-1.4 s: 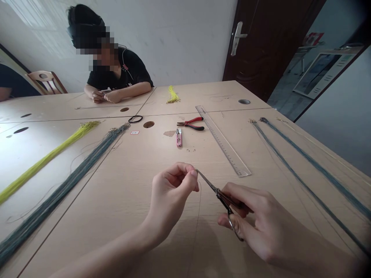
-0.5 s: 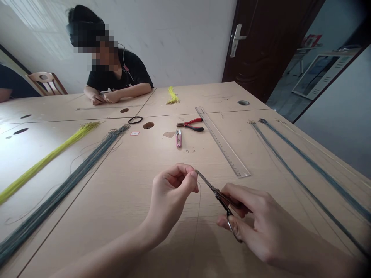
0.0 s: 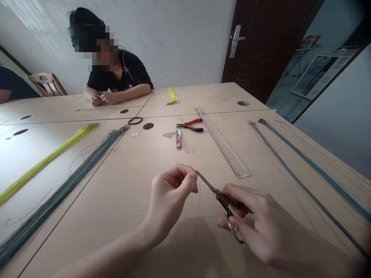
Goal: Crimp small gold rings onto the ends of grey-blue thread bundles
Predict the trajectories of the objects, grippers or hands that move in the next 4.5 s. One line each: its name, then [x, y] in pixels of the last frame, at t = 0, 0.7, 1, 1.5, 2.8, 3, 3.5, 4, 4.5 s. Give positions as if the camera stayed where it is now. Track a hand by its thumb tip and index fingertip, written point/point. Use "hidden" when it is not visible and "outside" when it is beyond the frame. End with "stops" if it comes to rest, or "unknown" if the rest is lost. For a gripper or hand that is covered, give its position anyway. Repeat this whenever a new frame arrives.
small metal scissors: [221, 198] [222, 197] [222, 196] [222, 198] [245, 192] [243, 194] [236, 195] [226, 207] [225, 207]
single grey-blue thread with gold ring: [199, 198] [199, 198] [199, 198] [200, 199] [217, 219] [217, 219] [211, 207] [208, 206] [207, 205]
left hand: [194, 171]/[195, 181] [194, 171]/[195, 182] [192, 170]/[194, 181] [196, 172]/[197, 182] [222, 195]/[218, 211] [223, 199]/[219, 212] [205, 177]/[204, 191] [203, 175]/[201, 190] [202, 176]/[201, 189]
right hand: [225, 217]/[239, 221] [226, 215]/[239, 221] [224, 214]/[240, 219] [227, 217]/[242, 220] [226, 200]/[240, 202] [227, 203]/[239, 203] [223, 207]/[233, 212] [216, 223]/[241, 226] [215, 222]/[242, 224]

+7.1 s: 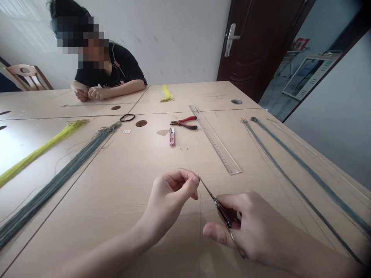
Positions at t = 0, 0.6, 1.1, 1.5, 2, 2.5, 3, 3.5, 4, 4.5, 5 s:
small metal scissors: [219, 207] [219, 206] [220, 207] [219, 206] [220, 206] [220, 207] [220, 207] [219, 211] [213, 212] [214, 209] [213, 204]
left hand: [199, 175]/[197, 189] [198, 176]/[196, 188] [197, 177]/[195, 188] [197, 176]/[196, 188] [198, 176]/[197, 189] [198, 176]/[196, 190] [198, 177]/[197, 190] [197, 177]/[195, 188] [191, 170]/[190, 185] [185, 168]/[186, 182] [189, 170]/[190, 182]
right hand: [201, 230]/[235, 229] [203, 227]/[235, 229] [203, 228]/[237, 228] [202, 230]/[236, 229] [202, 230]/[236, 228] [202, 232]/[236, 230] [203, 230]/[237, 229] [204, 235]/[234, 240] [208, 247]/[201, 234] [205, 237]/[207, 219] [203, 230]/[217, 224]

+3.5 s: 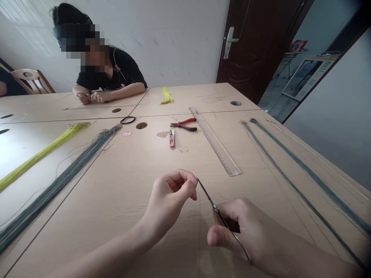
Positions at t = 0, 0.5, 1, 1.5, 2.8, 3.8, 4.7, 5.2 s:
small metal scissors: [218, 212] [212, 213] [213, 210] [212, 206] [214, 204] [220, 197] [213, 200] [214, 200]
left hand: [196, 178]/[195, 190] [190, 171]/[190, 186] [185, 170]/[185, 183] [189, 171]/[190, 183] stops
right hand: [203, 236]/[233, 241] [208, 248]/[201, 236] [204, 238]/[206, 220] [203, 231]/[216, 225] [204, 228]/[229, 227] [210, 217]/[232, 221] [212, 221]/[226, 221] [215, 221]/[228, 224]

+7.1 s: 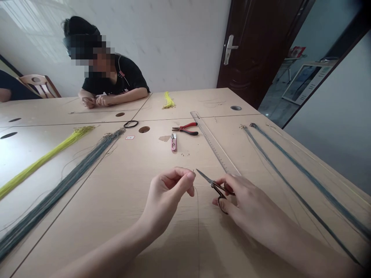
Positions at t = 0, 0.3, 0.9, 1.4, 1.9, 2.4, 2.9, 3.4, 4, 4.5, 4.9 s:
small metal scissors: [216, 186] [217, 187] [210, 214] [210, 214] [210, 214] [210, 214] [210, 214] [212, 206] stops
pink thread snips: [174, 143] [174, 143] [174, 143] [174, 143] [174, 143] [174, 143] [174, 143] [174, 143] [173, 140] [207, 134] [222, 160]
single grey-blue thread with gold ring: [198, 203] [196, 206] [190, 214] [189, 218] [180, 217] [180, 213] [180, 212] [176, 214] [167, 198] [172, 210] [187, 234]
left hand: [191, 174]/[192, 187] [193, 172]/[193, 186] [190, 173]/[188, 192] [194, 180]/[192, 198] [191, 174]/[189, 193] [189, 173]/[184, 193] [185, 168]/[183, 189] [182, 167]/[181, 185] [165, 157]/[167, 168] [173, 163]/[176, 175] [196, 183]/[194, 202]
right hand: [220, 197]/[218, 193] [229, 196]/[214, 189] [219, 192]/[213, 200] [193, 182]/[190, 189] [197, 176]/[198, 185] [194, 176]/[196, 180] [212, 157]/[211, 157] [235, 208]/[227, 212] [163, 144]/[167, 140] [184, 144]/[186, 150] [196, 182]/[196, 189]

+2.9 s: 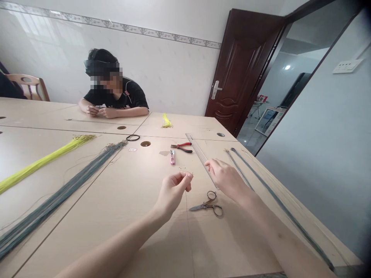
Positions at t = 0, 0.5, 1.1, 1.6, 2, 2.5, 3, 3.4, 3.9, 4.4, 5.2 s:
pink thread snips: [173, 157] [173, 157] [172, 155] [202, 152] [214, 171] [219, 178] [218, 181] [210, 182] [204, 190] stops
single grey-blue thread with gold ring: [187, 203] [186, 203] [178, 194] [182, 201] [194, 214] [201, 210] [201, 210] [195, 205] stops
left hand: [192, 173]/[189, 188] [190, 172]/[188, 184] [178, 164]/[178, 173] [184, 169]/[184, 178] [199, 182]/[197, 196] [206, 188]/[204, 199] [206, 190]/[202, 198] [193, 179]/[193, 184] [195, 180]/[196, 187] stops
right hand: [207, 168]/[206, 169] [221, 207]/[216, 210] [168, 157]/[171, 154] [189, 158]/[189, 162] [200, 180]/[199, 185] [205, 185]/[203, 191] [208, 183]/[202, 191] [212, 177]/[204, 198] [202, 187]/[200, 197] [202, 190]/[208, 200] [202, 189]/[210, 201]

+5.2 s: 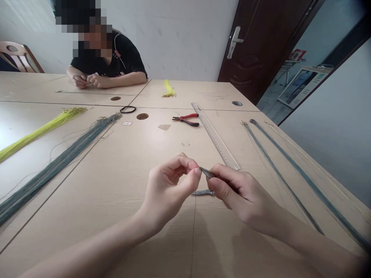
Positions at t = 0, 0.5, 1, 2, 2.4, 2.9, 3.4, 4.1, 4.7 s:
pink thread snips: [211, 176] [212, 176] [214, 175] [215, 176] [220, 174] stops
single grey-blue thread with gold ring: [195, 204] [195, 204] [197, 204] [198, 205] [200, 205] stops
left hand: [198, 169]/[198, 179] [198, 168]/[198, 179] [201, 169]/[202, 179] [201, 170]/[202, 179] [203, 169]/[203, 183] stops
right hand: [207, 180]/[219, 196] [210, 179]/[219, 194] [210, 174]/[218, 193] [212, 178]/[225, 197] [216, 175]/[223, 194] [216, 178]/[230, 197] [216, 178]/[233, 197] [215, 180]/[229, 196] [215, 179]/[233, 196]

